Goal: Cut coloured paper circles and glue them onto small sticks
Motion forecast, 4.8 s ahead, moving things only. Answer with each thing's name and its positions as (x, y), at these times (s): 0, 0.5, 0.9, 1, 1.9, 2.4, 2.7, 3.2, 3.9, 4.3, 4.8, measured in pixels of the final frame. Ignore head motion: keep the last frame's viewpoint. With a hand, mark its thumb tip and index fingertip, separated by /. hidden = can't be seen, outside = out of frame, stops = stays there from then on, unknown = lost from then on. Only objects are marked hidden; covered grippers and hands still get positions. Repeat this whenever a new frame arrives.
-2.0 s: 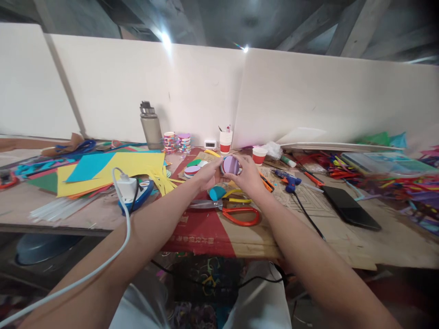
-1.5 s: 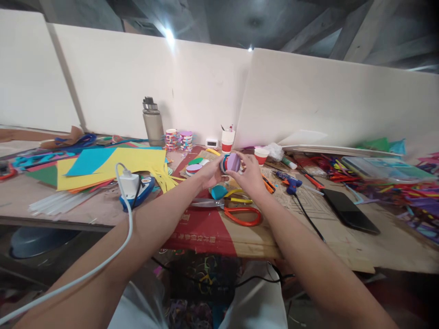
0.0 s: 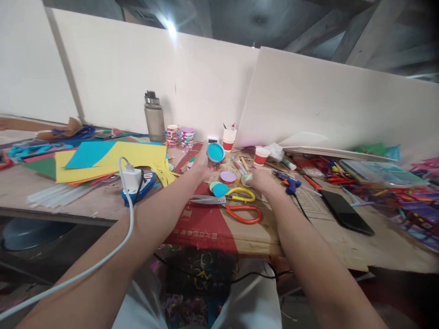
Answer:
blue paper circle: (215, 153) (218, 154) (218, 155) (219, 156) (216, 166) (214, 170) (210, 177) stops
light green paper circle: (246, 178) (249, 172) (252, 166) (253, 165) (255, 161) (250, 168) (247, 184) stops
red and white paper cup: (261, 156) (261, 156) (261, 156) (261, 156) (261, 156) (261, 156) (261, 156) (258, 151) (251, 145) (224, 146) (232, 153)
bunch of purple paper strips: hidden hidden hidden hidden hidden hidden hidden hidden hidden (220, 145) (231, 157)
left hand: (206, 137)/(221, 148) (211, 140)/(223, 148) (214, 140)/(224, 149) (214, 140)/(225, 150) (218, 159)/(215, 160) (211, 164)/(212, 164) (208, 167)/(209, 167) (212, 162)/(212, 165) (222, 160)/(223, 159) (229, 157)/(225, 139) (229, 172)/(233, 153)
right hand: (246, 182)/(248, 177) (249, 173)/(248, 172) (252, 164)/(251, 162) (251, 164)/(250, 161) (255, 159)/(254, 157) (250, 164)/(249, 163) (246, 177)/(244, 178) (256, 156)/(256, 154) (255, 152)/(251, 153) (229, 161)/(219, 156) (230, 165)/(233, 146)

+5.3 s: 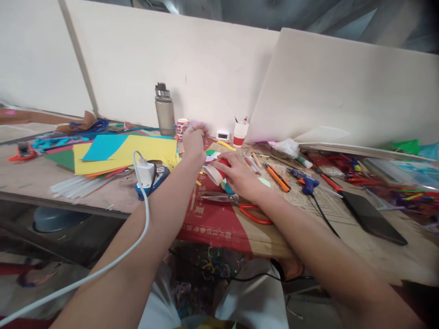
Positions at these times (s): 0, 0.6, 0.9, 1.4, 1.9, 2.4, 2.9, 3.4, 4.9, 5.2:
red and white paper cup: (217, 170) (213, 171) (213, 172) (225, 162) (214, 173) (213, 176) (224, 162) (241, 151) (245, 153) (243, 154)
bunch of purple paper strips: (230, 167) (208, 186) stops
small purple paper strip: hidden hidden hidden (231, 158) (230, 157) (229, 157) (229, 156) (236, 149) hidden hidden
left hand: (205, 136)/(204, 126) (200, 129)/(199, 125) (196, 129)/(193, 123) (207, 134)/(205, 129) (200, 134)/(195, 129) (201, 135)/(199, 130) (212, 138)/(211, 133) (236, 134)/(239, 146) (240, 143)/(243, 137) (238, 144)/(241, 140)
right hand: (229, 175)/(209, 166) (223, 171)/(205, 168) (224, 171)/(205, 167) (234, 168)/(230, 149) (222, 175)/(205, 173) (216, 179)/(203, 180) (232, 167)/(227, 150) (236, 161)/(244, 140) (236, 160)/(243, 156) (236, 157)/(243, 155)

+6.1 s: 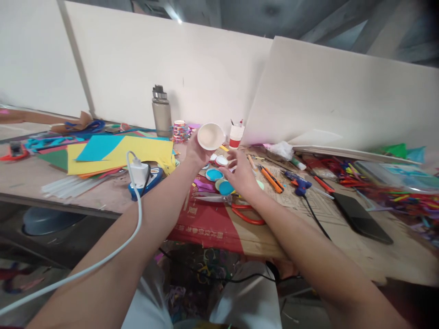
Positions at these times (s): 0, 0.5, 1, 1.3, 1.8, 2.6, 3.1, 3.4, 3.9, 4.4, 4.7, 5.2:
red and white paper cup: (210, 138) (240, 153) (251, 147) (264, 152) (263, 155) (258, 149) (262, 152) stops
left hand: (197, 123)/(208, 128) (234, 144)/(237, 149) (233, 140)/(234, 149) (219, 140)/(218, 143) (212, 139)/(211, 140) (213, 139)/(213, 141) (215, 141)/(215, 142) (217, 142)/(218, 143) (209, 136)/(208, 137) (207, 132)/(205, 134) (208, 133)/(206, 134) (211, 134)/(208, 137)
right hand: (219, 168)/(224, 152) (231, 159)/(250, 139) (244, 154)/(260, 137) (258, 155)/(272, 145) (258, 155)/(266, 151) (248, 152)/(252, 144) (256, 156)/(254, 156) (249, 162)/(249, 164) (255, 156)/(252, 157) (209, 188)/(207, 188) (210, 189)/(207, 189) (213, 183)/(210, 184)

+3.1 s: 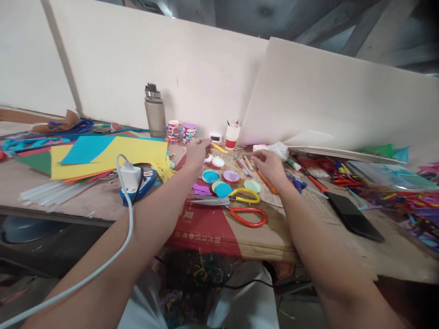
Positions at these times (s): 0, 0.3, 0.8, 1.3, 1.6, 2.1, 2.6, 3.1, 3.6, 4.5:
left hand: (211, 143)/(212, 143) (213, 143)/(214, 145) (205, 138)/(204, 139) (203, 133)/(201, 136) (204, 134)/(201, 136) (207, 136)/(204, 138) (208, 134)/(204, 136) (207, 133)/(204, 136) (193, 125)/(189, 128) (197, 127)/(193, 131)
right hand: (252, 158)/(250, 158) (246, 164)/(246, 165) (252, 158)/(249, 158) (206, 191)/(204, 191) (207, 192)/(204, 191) (209, 186)/(207, 186) (202, 186)/(200, 185) (206, 191)/(203, 191) (194, 185)/(198, 186) (200, 169)/(203, 172)

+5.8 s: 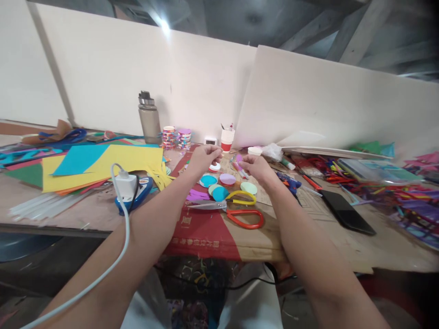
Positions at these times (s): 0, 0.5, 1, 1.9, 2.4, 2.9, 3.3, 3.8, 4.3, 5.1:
light green paper circle: (249, 187) (249, 187) (249, 187) (249, 187) (249, 186) (239, 170) (235, 156) (233, 164) (235, 161) (232, 157)
small purple paper strip: (239, 160) (247, 178) (250, 178) (254, 179) (253, 171) (252, 161) (253, 154) (257, 156) (250, 155) (244, 158)
left hand: (223, 151)/(223, 155) (231, 165)/(232, 168) (235, 169)/(237, 174) (238, 178)/(240, 180) (238, 178)/(241, 178) (236, 172)/(237, 172) (228, 156)/(233, 159) (235, 166)/(235, 162) (236, 166)/(239, 163) (238, 160)/(239, 159)
right hand: (239, 164)/(240, 167) (250, 185)/(251, 186) (248, 189)/(251, 188) (255, 188)/(251, 187) (255, 181)/(252, 180) (248, 166)/(251, 165) (250, 159)/(257, 160) (249, 154)/(245, 162) (247, 156)/(243, 156) (245, 162)/(236, 154)

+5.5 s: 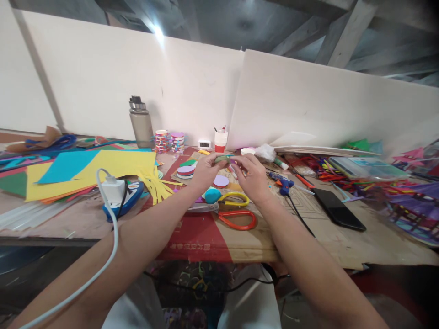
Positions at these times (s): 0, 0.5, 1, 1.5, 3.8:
light green paper circle: (224, 159) (232, 168) (227, 165) (221, 159) (211, 156)
small purple paper strip: (231, 162) (240, 158) hidden hidden hidden
left hand: (230, 162)/(230, 160) (236, 168)/(234, 168) (234, 165)/(231, 166) (228, 159)/(226, 158) (218, 157)/(217, 157)
right hand: (234, 164)/(228, 160) (238, 159)/(242, 160) (240, 158)/(235, 151) (231, 166)/(223, 154) unknown

